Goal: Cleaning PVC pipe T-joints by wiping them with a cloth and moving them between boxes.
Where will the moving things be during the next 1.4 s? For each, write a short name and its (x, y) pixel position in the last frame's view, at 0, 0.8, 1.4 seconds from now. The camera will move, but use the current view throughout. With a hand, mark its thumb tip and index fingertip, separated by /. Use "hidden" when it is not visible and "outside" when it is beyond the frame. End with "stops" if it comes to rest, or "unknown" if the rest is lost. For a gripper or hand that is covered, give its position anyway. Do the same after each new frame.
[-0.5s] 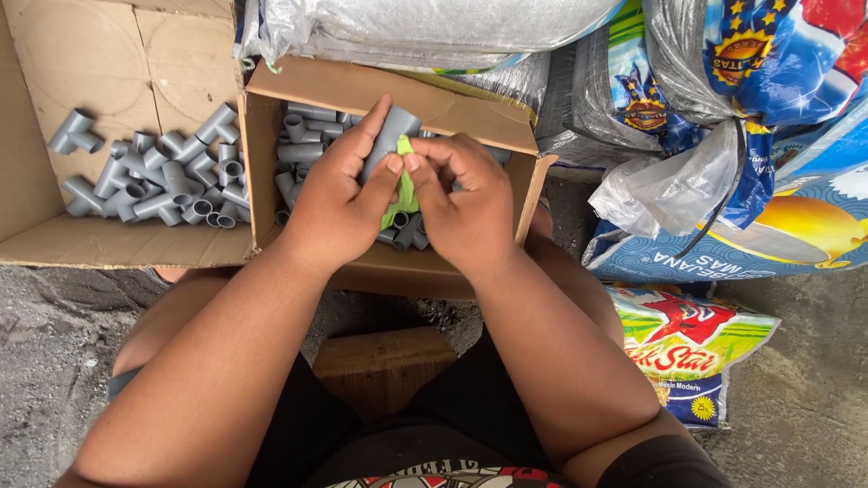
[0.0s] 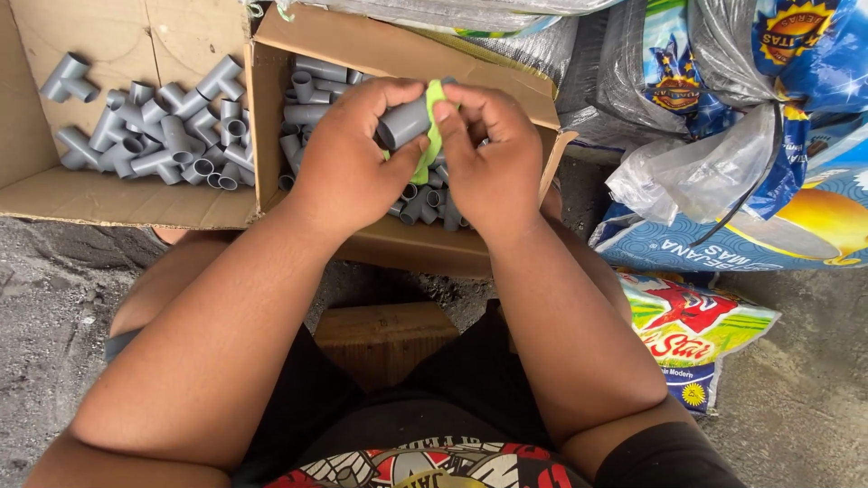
gray PVC T-joint: (414, 119) (417, 110) (430, 102)
right hand: (439, 110)/(441, 95) (446, 105)/(441, 92) (458, 106)/(454, 94)

